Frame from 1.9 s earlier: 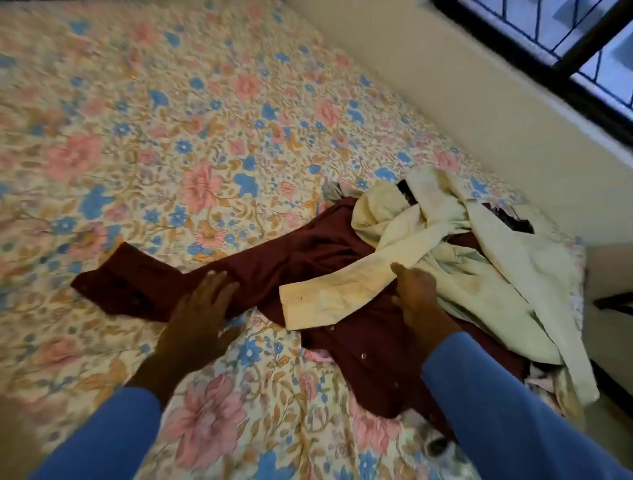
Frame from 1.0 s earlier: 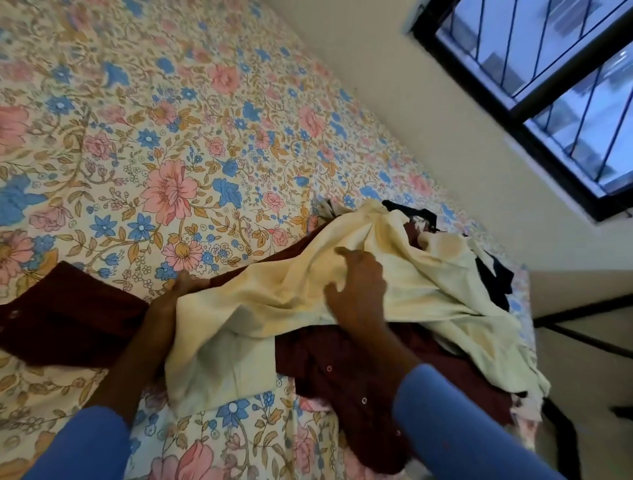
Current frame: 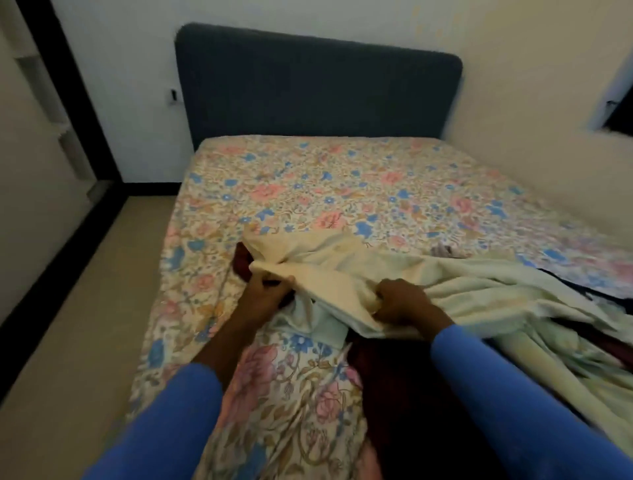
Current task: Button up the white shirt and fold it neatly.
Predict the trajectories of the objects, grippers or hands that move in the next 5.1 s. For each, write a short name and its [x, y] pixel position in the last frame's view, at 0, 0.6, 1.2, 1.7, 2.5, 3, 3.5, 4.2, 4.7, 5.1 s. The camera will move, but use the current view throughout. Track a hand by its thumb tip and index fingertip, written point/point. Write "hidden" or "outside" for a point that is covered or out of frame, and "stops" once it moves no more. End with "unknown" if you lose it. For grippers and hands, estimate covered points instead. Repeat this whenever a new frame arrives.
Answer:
off-white button-up shirt: [415, 287] [332, 310] [302, 322] [266, 139] [291, 21] [311, 361] [331, 390] [337, 410] [335, 406] [333, 404]
left hand: [297, 274]/[282, 274] [195, 305]/[208, 301] [250, 284]/[247, 259] outside outside [294, 281]/[293, 276] [308, 296]/[303, 295] [302, 298]/[298, 299] [299, 295]/[297, 292] [297, 290]/[300, 288]
right hand: [368, 308]/[375, 298] [336, 270]/[345, 258] [253, 268]/[253, 271] outside outside [317, 305]/[319, 305] [303, 306]/[302, 307] [301, 304]/[303, 303] [302, 302]/[306, 297] [303, 298]/[307, 296]

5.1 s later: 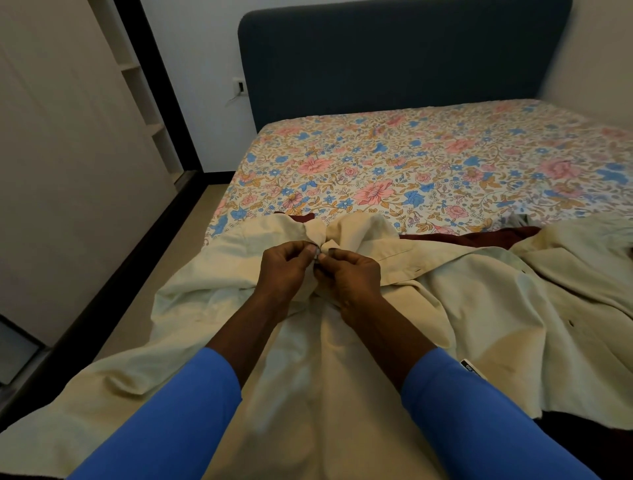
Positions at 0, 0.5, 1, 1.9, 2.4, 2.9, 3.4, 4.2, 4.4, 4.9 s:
off-white button-up shirt: [321, 361] [328, 360] [344, 359] [346, 354] [321, 355] [295, 332] [294, 338] [299, 330] stops
left hand: [312, 247]/[317, 247] [310, 241]/[327, 253] [351, 247]/[354, 254] [354, 221]/[355, 234] [303, 228]/[303, 227] [272, 221]/[275, 220] [288, 252]/[292, 239] [295, 253]/[297, 245] [298, 258]/[292, 250] [298, 261]/[293, 250]
right hand: [317, 256]/[321, 254] [323, 254]/[326, 249] [356, 242]/[354, 244] [355, 226]/[357, 225] [336, 271]/[339, 259] [309, 245]/[311, 252] [302, 276]/[300, 278] [304, 255]/[299, 254] stops

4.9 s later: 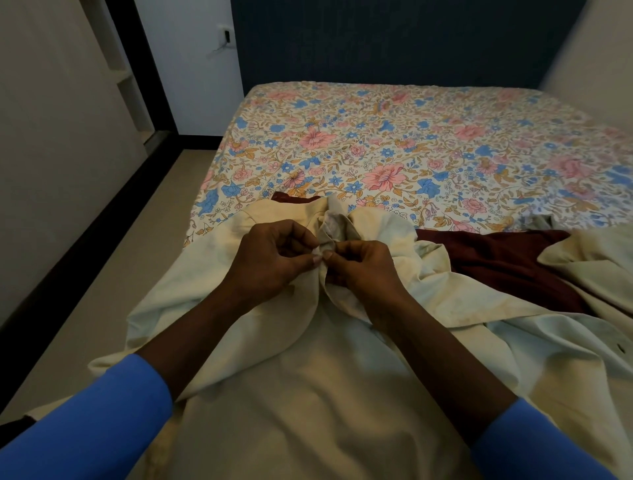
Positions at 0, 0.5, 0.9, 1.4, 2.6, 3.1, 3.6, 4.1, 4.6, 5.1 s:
off-white button-up shirt: [321, 346] [319, 344] [326, 342] [324, 343] [332, 345] [327, 350] [323, 318] [335, 321] [332, 340] [325, 340]
left hand: [319, 260]/[314, 247] [318, 256]/[316, 246] [316, 254]/[320, 239] [321, 248]/[318, 239] [327, 250]/[324, 231] [328, 247]/[321, 226] [344, 141]/[332, 143] [342, 255]/[330, 258] [341, 259]/[341, 248] [336, 268]/[335, 263]
right hand: [326, 254]/[321, 252] [322, 253]/[324, 243] [332, 248]/[332, 237] [331, 247]/[324, 237] [340, 247]/[332, 248] [331, 247]/[324, 249] [356, 222]/[355, 209] [361, 258]/[361, 267] [346, 274]/[344, 276] [341, 274]/[335, 278]

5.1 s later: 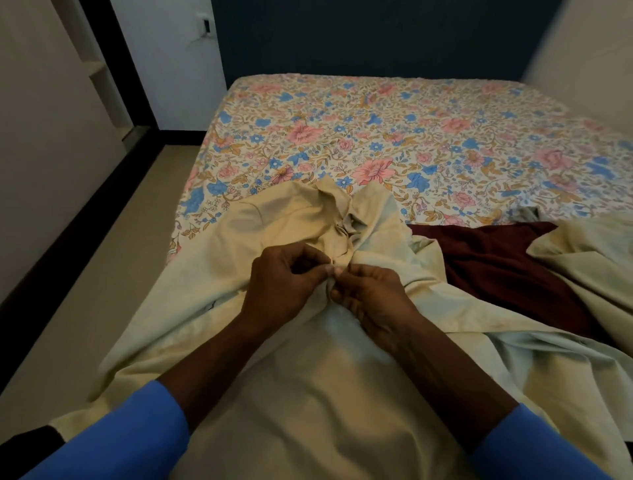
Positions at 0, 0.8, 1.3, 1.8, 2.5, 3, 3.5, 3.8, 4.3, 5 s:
off-white button-up shirt: [321, 341] [333, 345] [330, 348] [330, 347] [329, 332] [306, 316] [300, 316] [302, 321] [308, 322] [307, 326]
left hand: [330, 268]/[330, 262] [332, 270]/[337, 262] [331, 265]/[334, 263] [324, 260]/[332, 266] [331, 255]/[323, 243] [282, 239]/[286, 230] [290, 248]/[288, 235] [307, 249]/[315, 248] [301, 244]/[296, 242] [306, 267]/[305, 262]
right hand: [335, 274]/[329, 277] [342, 274]/[343, 267] [338, 267]/[339, 267] [337, 263]/[337, 263] [348, 199]/[345, 200] [319, 255]/[332, 245] [340, 251]/[338, 253] [328, 249]/[321, 257] [321, 253]/[316, 259] [309, 269]/[313, 270]

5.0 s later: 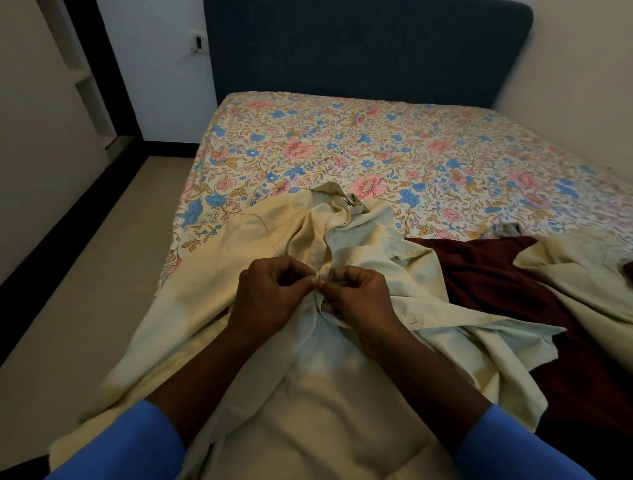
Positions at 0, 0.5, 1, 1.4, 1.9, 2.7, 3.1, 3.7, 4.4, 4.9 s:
off-white button-up shirt: [316, 336] [314, 338] [316, 342] [321, 337] [328, 327] [348, 316] [353, 326] [323, 320] [337, 327] [329, 326]
left hand: [315, 277]/[314, 273] [310, 273]/[315, 274] [324, 277]/[322, 275] [321, 271]/[321, 275] [349, 228]/[314, 228] [342, 256]/[336, 261] [348, 250]/[346, 243] [331, 272]/[332, 267] [339, 282]/[338, 274] [335, 283]/[333, 287]
right hand: [317, 280]/[320, 281] [322, 280]/[318, 273] [328, 282]/[325, 282] [333, 277]/[326, 280] [332, 278]/[326, 275] [356, 272]/[355, 280] [359, 276]/[360, 273] [330, 280]/[330, 281] [335, 282]/[337, 275] [335, 283]/[334, 277]

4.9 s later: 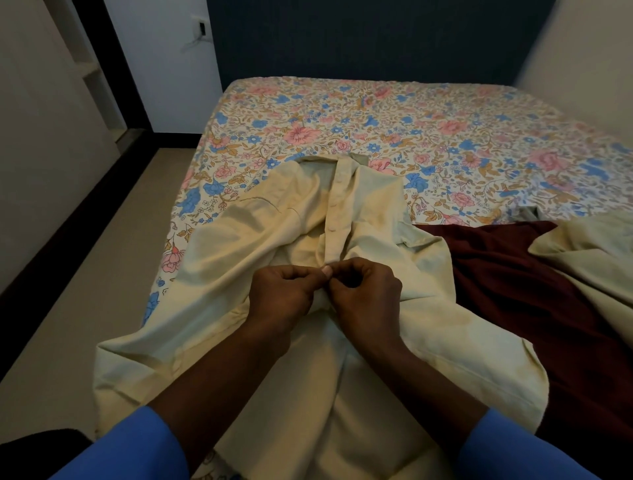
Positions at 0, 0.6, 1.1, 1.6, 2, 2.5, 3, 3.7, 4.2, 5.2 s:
off-white button-up shirt: [321, 317] [322, 318] [321, 317] [325, 320] [320, 307] [306, 322] [309, 323] [314, 322] [310, 319] [311, 325]
left hand: [328, 271]/[327, 276] [326, 263]/[326, 263] [329, 263]/[315, 249] [334, 272]/[327, 258] [305, 259]/[300, 256] [268, 258]/[261, 255] [300, 281]/[298, 269] [308, 291]/[310, 279] [299, 280]/[303, 267] [317, 276]/[328, 272]
right hand: [328, 272]/[327, 265] [331, 265]/[331, 265] [336, 255]/[330, 265] [337, 240]/[336, 258] [324, 269]/[341, 258] [358, 280]/[360, 289] [319, 314]/[316, 304] [314, 285]/[329, 257] [307, 286]/[316, 261] [321, 286]/[333, 254]

